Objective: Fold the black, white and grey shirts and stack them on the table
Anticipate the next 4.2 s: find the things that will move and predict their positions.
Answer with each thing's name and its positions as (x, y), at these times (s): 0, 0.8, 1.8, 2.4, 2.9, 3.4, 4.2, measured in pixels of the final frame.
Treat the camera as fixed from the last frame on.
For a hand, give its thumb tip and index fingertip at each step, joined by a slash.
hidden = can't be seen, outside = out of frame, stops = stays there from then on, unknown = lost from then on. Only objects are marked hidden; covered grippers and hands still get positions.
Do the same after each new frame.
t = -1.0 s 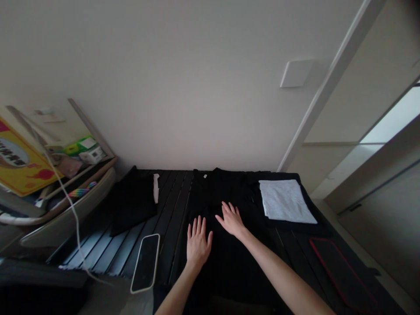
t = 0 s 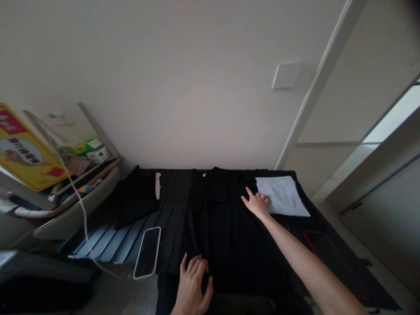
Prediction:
black T-shirt: (226, 227) (214, 220) (213, 227) (211, 231) (210, 233) (209, 240) (211, 229)
left hand: (207, 275)/(210, 270) (209, 205)/(205, 192) (219, 198)/(219, 190) (192, 213)/(193, 204) (174, 281)/(194, 262) (189, 285)/(200, 263) (183, 225)/(186, 229)
right hand: (243, 197)/(248, 189) (210, 188)/(212, 180) (243, 239)/(234, 221) (221, 300)/(207, 283) (256, 285)/(225, 275) (238, 288)/(222, 267) (236, 222)/(233, 222)

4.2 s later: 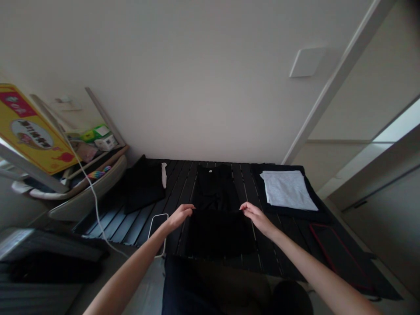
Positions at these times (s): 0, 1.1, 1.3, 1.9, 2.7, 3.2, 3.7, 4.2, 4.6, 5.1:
black T-shirt: (219, 217) (218, 197) (216, 181) (216, 187) (272, 180) (289, 186) stops
black T-shirt with white logo: (143, 186) (143, 186) (143, 186) (143, 186) (143, 186) (143, 186) (143, 186) (146, 185) (192, 209) (191, 212)
left hand: (192, 212)/(195, 216) (200, 181)/(202, 176) (202, 164)/(198, 155) (201, 189)/(202, 182) (256, 187)/(257, 171) (245, 206)/(243, 194) (169, 195)/(167, 191) (157, 194)/(159, 196) (213, 201)/(216, 193) (176, 194)/(173, 190)
right hand: (244, 212)/(241, 211) (236, 179)/(233, 178) (229, 160)/(234, 152) (225, 187)/(226, 181) (278, 173)/(270, 165) (277, 190)/(281, 181) (247, 202)/(246, 189) (239, 211)/(234, 197) (235, 203)/(236, 195) (218, 219)/(213, 208)

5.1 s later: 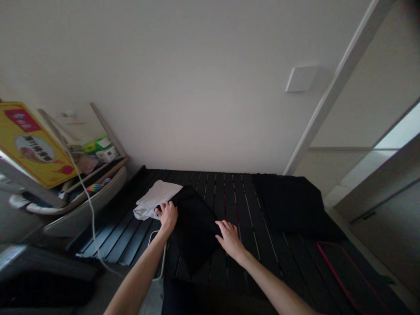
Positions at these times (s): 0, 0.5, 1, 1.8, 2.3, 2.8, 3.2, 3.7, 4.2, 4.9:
black T-shirt with white logo: (192, 227) (227, 232) (226, 238) (230, 234) (226, 223) (226, 231) (227, 226) (226, 209) (223, 206) (225, 202)
left hand: (176, 208)/(173, 204) (234, 250)/(239, 241) (184, 212)/(180, 204) (198, 224)/(202, 219) (188, 203)/(191, 199) (183, 226)/(184, 220) (190, 215)/(185, 215) (173, 183)/(174, 184) (215, 212)/(222, 201) (169, 201)/(176, 200)
right hand: (220, 236)/(215, 224) (251, 209)/(245, 203) (230, 241)/(234, 223) (243, 201)/(240, 202) (263, 186)/(260, 195) (266, 202)/(263, 200) (273, 193)/(271, 192) (256, 171)/(257, 177) (240, 213)/(229, 205) (283, 213)/(275, 212)

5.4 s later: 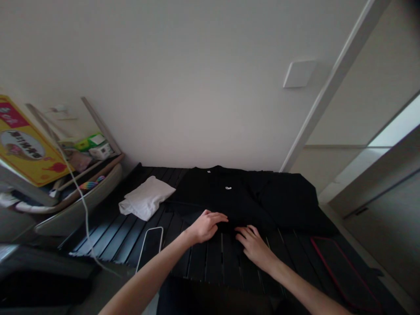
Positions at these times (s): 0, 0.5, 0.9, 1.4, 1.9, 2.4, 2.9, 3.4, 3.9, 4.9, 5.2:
black T-shirt with white logo: (220, 201) (228, 209) (223, 235) (224, 232) (222, 234) (220, 234) (222, 232) (231, 232) (228, 223) (225, 216) (225, 218)
left hand: (215, 229)/(232, 222) (181, 226)/(186, 223) (163, 246)/(178, 244) (171, 210)/(167, 201) (174, 197)/(175, 195) (169, 188)/(174, 185) (167, 180)/(170, 178) (210, 193)/(223, 184) (192, 185)/(195, 175) (200, 180)/(202, 173) (197, 191)/(201, 188)
right hand: (251, 246)/(235, 240) (305, 231)/(290, 227) (285, 250)/(267, 245) outside/(165, 280) (166, 276)/(158, 263) (170, 260)/(161, 253) (182, 259)/(175, 254) (211, 271)/(202, 264) (222, 229)/(217, 218) (223, 219)/(215, 204) (205, 266)/(190, 254)

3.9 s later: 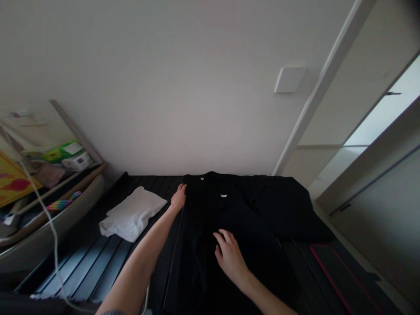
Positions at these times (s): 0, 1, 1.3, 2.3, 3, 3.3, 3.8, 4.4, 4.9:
black T-shirt with white logo: (226, 241) (222, 230) (223, 235) (229, 251) (229, 228) (224, 224) (215, 230) (215, 245) (214, 257)
left hand: (184, 196)/(188, 185) (194, 190)/(195, 181) (190, 202)/(194, 198) (200, 214)/(199, 202) (213, 193)/(213, 185) (222, 203)/(220, 194) (213, 201)/(208, 189) (206, 186)/(210, 183) (200, 228)/(200, 216)
right hand: (220, 247)/(213, 234) (220, 234)/(211, 217) (203, 296)/(185, 284) (240, 274)/(225, 271) (249, 193)/(253, 189) (237, 182)/(238, 172) (221, 203)/(217, 192) (265, 266)/(255, 261) outside

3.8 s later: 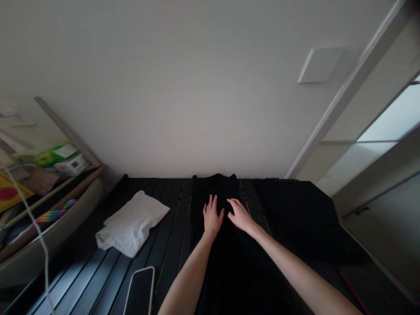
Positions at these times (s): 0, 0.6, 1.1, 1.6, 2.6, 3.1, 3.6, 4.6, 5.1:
black T-shirt with white logo: (224, 245) (226, 265) (227, 284) (222, 281) outside outside outside outside (234, 274)
left hand: (221, 210)/(216, 195) (213, 193)/(217, 189) (208, 242)/(207, 227) outside outside outside outside unknown
right hand: (231, 213)/(226, 200) (290, 301)/(277, 291) outside outside outside outside outside outside (264, 243)/(251, 231)

